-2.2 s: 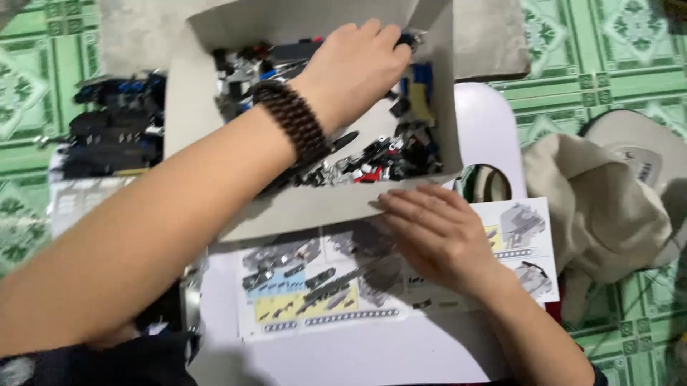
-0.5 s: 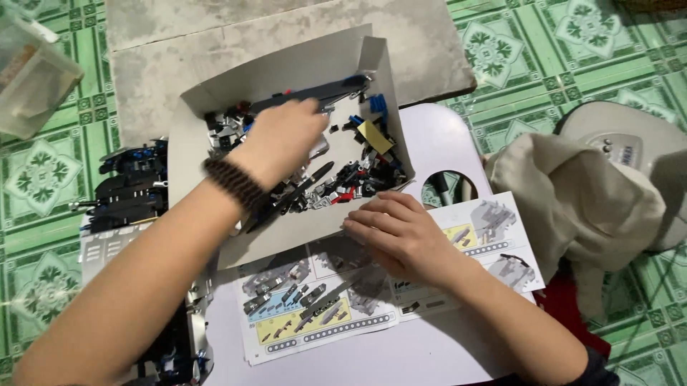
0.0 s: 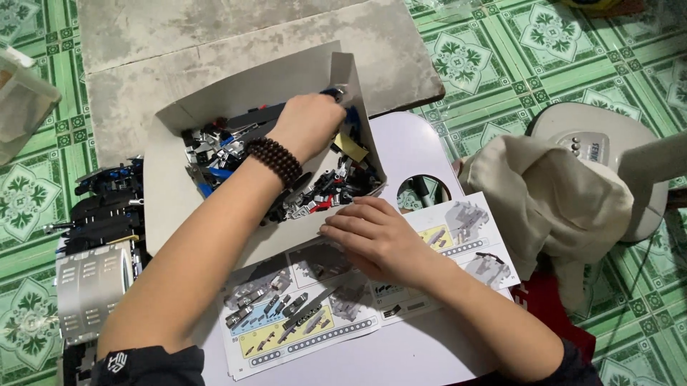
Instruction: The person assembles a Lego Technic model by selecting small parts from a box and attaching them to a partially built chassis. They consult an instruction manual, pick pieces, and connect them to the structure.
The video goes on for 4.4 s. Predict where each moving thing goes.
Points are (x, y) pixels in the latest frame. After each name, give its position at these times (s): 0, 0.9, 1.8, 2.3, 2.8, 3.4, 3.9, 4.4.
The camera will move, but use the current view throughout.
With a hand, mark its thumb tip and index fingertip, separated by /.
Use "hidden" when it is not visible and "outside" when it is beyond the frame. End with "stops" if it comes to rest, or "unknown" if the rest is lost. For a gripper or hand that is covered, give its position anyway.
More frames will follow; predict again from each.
left hand: (323, 123)/(328, 124) (336, 125)/(330, 123) (290, 335)/(302, 327) (277, 311)/(275, 305) (267, 319)/(259, 318) (263, 319)/(260, 305) (208, 295)/(222, 273) (242, 216)/(236, 230)

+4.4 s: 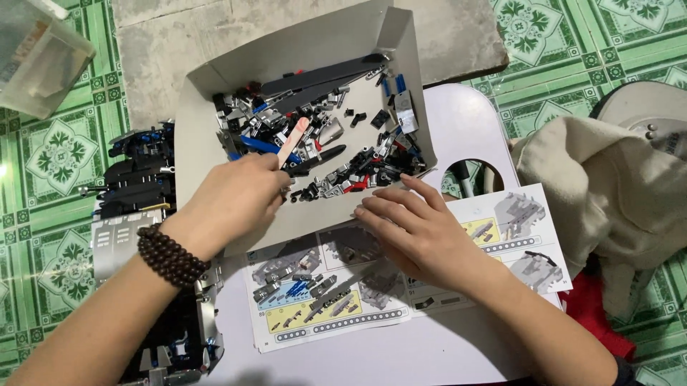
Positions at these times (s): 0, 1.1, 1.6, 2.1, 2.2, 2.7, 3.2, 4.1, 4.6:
left hand: (275, 190)/(268, 204) (277, 199)/(283, 202) (285, 275)/(298, 267) (291, 273)/(295, 269) (288, 261)/(291, 256) (283, 173)/(289, 182) (303, 170)/(305, 176) (305, 268)/(303, 268) (281, 169)/(290, 166)

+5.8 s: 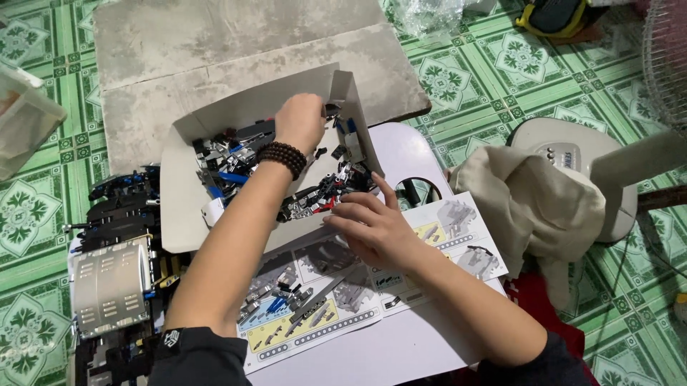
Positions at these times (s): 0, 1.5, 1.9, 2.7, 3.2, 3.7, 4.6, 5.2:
left hand: (320, 119)/(318, 124) (275, 297)/(284, 295) (284, 284)/(292, 285) (273, 292)/(285, 289) (258, 296)/(273, 290) (254, 258)/(261, 253) (250, 232)/(248, 235) (248, 223)/(245, 229)

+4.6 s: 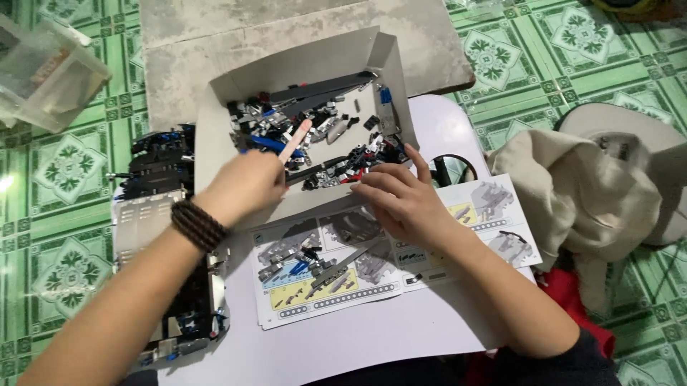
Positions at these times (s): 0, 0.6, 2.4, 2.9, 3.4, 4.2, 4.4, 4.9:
small red Lego piece: hidden hidden hidden hidden (311, 225) (328, 248) (327, 259) (323, 257)
left hand: (279, 195)/(276, 198) (277, 186)/(273, 192) (272, 191)/(272, 196) (274, 193)/(278, 196) (298, 231)/(298, 230) (323, 255)/(325, 250) (318, 260)/(323, 258) (304, 265)/(324, 240)

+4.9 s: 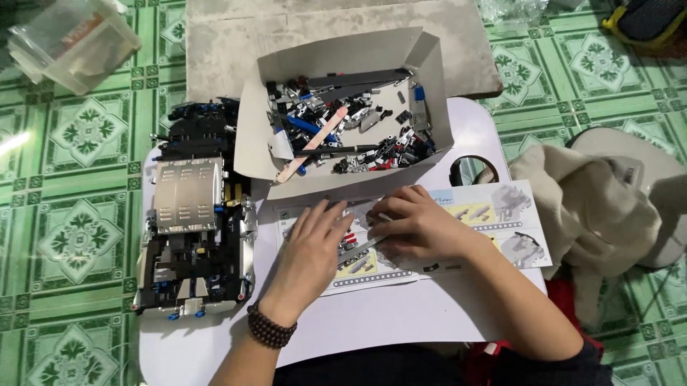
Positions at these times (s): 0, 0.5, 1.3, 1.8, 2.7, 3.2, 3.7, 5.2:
long grey Technic beam: (360, 248) (378, 239) (386, 188) (373, 195) (374, 200) (375, 203) (396, 196) (358, 190)
left hand: (330, 242)/(351, 220) (351, 255)/(363, 228) (342, 234)/(347, 218) (338, 228)/(340, 215) (329, 233)/(330, 220) (321, 225)/(318, 218) (315, 223)/(314, 215) (316, 220)/(305, 208)
right hand: (379, 248)/(369, 235) (400, 226)/(390, 223) (417, 192)/(408, 182) (400, 200)/(392, 186) (363, 202)/(359, 185) (402, 213)/(399, 210) (424, 197)/(421, 192) (376, 203)/(373, 188)

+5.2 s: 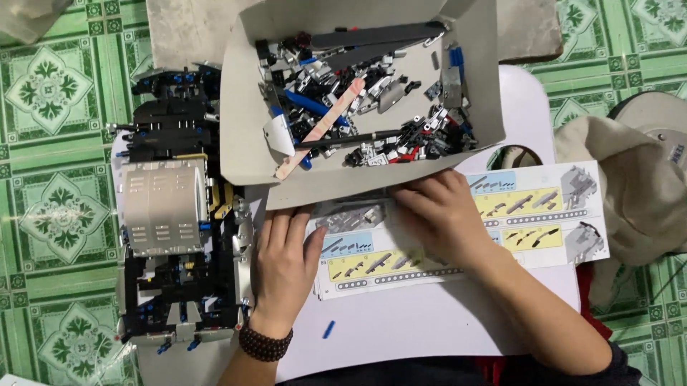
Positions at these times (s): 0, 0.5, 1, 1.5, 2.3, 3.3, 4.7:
left hand: (324, 230)/(310, 214) (320, 230)/(307, 217) (326, 241)/(294, 207) (310, 286)/(268, 241) (215, 330)/(204, 304) (220, 324)/(205, 293) (329, 272)/(325, 257)
right hand: (396, 212)/(394, 196) (332, 345)/(342, 338) (354, 254)/(350, 256) (335, 241)/(335, 231) (320, 229)/(294, 225) (310, 243)/(296, 250) (397, 238)/(379, 227)

